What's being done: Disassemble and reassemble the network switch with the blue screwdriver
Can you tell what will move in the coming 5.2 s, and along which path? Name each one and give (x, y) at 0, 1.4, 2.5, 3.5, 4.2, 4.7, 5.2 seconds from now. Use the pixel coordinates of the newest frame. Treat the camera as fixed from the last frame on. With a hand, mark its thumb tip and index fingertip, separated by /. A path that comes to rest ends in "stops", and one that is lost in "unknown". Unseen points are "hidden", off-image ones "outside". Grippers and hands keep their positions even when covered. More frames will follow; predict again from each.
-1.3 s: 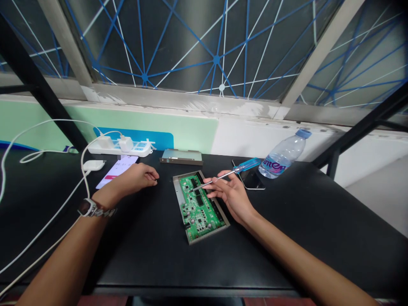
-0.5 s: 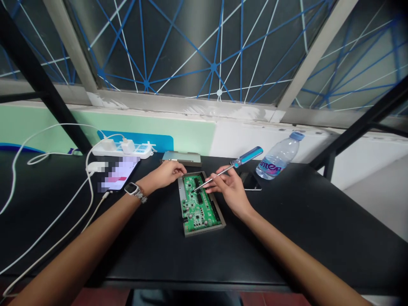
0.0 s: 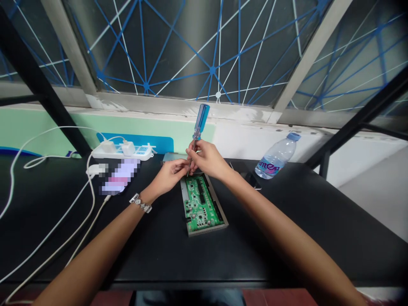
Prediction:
blue-handled screwdriver: (196, 138) (189, 144) stops
left hand: (192, 169)/(195, 169) (188, 171)/(190, 169) (187, 171)/(189, 171) (181, 175)/(188, 176) (184, 175)/(190, 173) (188, 169)/(194, 167) (190, 169)/(191, 167)
right hand: (187, 151)/(191, 153) (181, 152)/(185, 155) (182, 143)/(193, 152) (182, 144)/(188, 153) (179, 146)/(186, 144) (183, 146)/(185, 146) (182, 156)/(188, 157)

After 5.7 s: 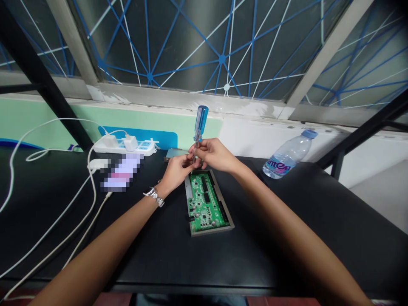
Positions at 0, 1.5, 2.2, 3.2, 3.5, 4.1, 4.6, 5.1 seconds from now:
blue-handled screwdriver: (198, 139) (194, 138) (197, 139) (195, 138) (195, 138) (197, 139) (196, 140) (221, 135)
right hand: (190, 152)/(190, 155) (187, 154)/(190, 155) (192, 155)/(190, 154) (192, 153)/(190, 153) (186, 154)/(185, 153) (189, 153)/(194, 155) (188, 156)/(191, 155) (208, 143)/(208, 148)

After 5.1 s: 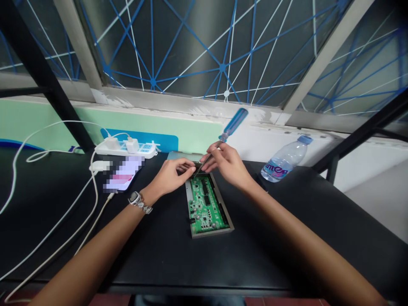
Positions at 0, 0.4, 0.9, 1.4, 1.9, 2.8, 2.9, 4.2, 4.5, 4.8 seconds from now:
blue-handled screwdriver: (222, 139) (245, 172) (244, 176) (245, 177) (249, 178) (243, 178) stops
left hand: (194, 169)/(196, 169) (195, 191)/(197, 187) (197, 191)/(199, 194) (201, 187)/(202, 190) (196, 190)/(197, 191) (199, 183)/(201, 181) (201, 186)/(202, 186) (161, 182)/(162, 184) (162, 183)/(166, 179) (162, 182)/(166, 184)
right hand: (209, 147)/(210, 152) (227, 177)/(238, 173) (227, 180)/(237, 178) (224, 182)/(234, 180) (228, 180)/(237, 180) (229, 180)/(236, 178) (229, 180)/(235, 178) stops

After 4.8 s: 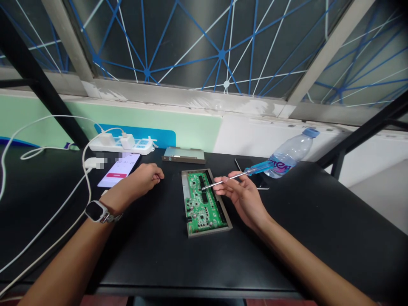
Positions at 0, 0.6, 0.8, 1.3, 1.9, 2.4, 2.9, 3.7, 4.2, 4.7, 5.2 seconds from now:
blue-handled screwdriver: (241, 175) (233, 184) (226, 186) (213, 171) stops
green circuit board: (204, 203) (204, 203) (202, 199) (198, 199) (190, 198) (196, 182) (196, 184) (200, 174) (202, 176) (203, 188) (198, 184)
gray metal switch tray: (205, 204) (206, 204) (204, 200) (202, 203) (200, 212) (209, 219) stops
left hand: (158, 179)/(162, 181) (190, 171)/(196, 172) (190, 168)/(193, 169) (185, 168)/(190, 168) (185, 158)/(185, 170) (191, 161)/(202, 162) (199, 170)/(199, 160) (187, 163)/(188, 151) (188, 173)/(188, 162) (200, 183)/(207, 166) (197, 174)/(201, 163)
right hand: (224, 178)/(231, 176) (223, 182)/(227, 187) (223, 188)/(225, 188) (202, 191)/(211, 194) (194, 188)/(199, 191) (200, 174)/(205, 187) (214, 191)/(217, 198) (213, 195)/(218, 193) (210, 186)/(206, 182) unknown

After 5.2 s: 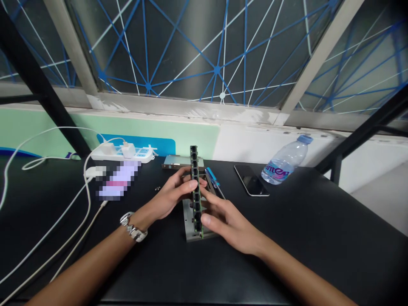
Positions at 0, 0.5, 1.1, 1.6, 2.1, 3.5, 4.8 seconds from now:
green circuit board: (196, 191) (197, 191) (199, 185) (200, 185) (196, 189) (198, 194) (201, 180)
left hand: (196, 181)/(199, 171) (196, 183)/(200, 171) (193, 181)/(197, 169) (184, 181)/(193, 164) (184, 209)/(201, 201) (190, 193)/(183, 149) (189, 182)/(182, 174)
right hand: (201, 218)/(193, 182) (200, 222)/(190, 186) (211, 203)/(202, 178) (214, 192)/(209, 187) (216, 192)/(207, 178) (205, 219)/(208, 212) (212, 194)/(222, 196)

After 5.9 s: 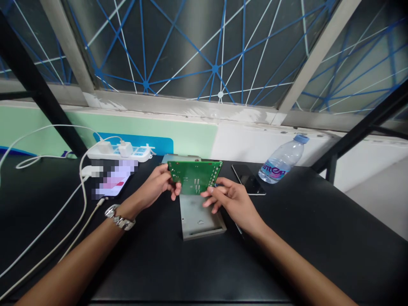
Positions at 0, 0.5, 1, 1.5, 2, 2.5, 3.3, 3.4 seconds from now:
green circuit board: (194, 177) (201, 197) (195, 188) (191, 190) (190, 191) (187, 188) (184, 182) (184, 183)
left hand: (180, 172)/(179, 176) (192, 185)/(195, 174) (192, 184)/(192, 167) (201, 191)/(199, 165) (199, 187)/(200, 175) (195, 186)/(195, 174) (193, 179)/(193, 170) (193, 180)/(193, 170)
right hand: (208, 186)/(211, 185) (215, 185)/(212, 165) (206, 216)/(210, 165) (198, 238)/(201, 175) (199, 237)/(198, 178) (199, 225)/(195, 180) (201, 217)/(198, 183) (201, 217)/(198, 182)

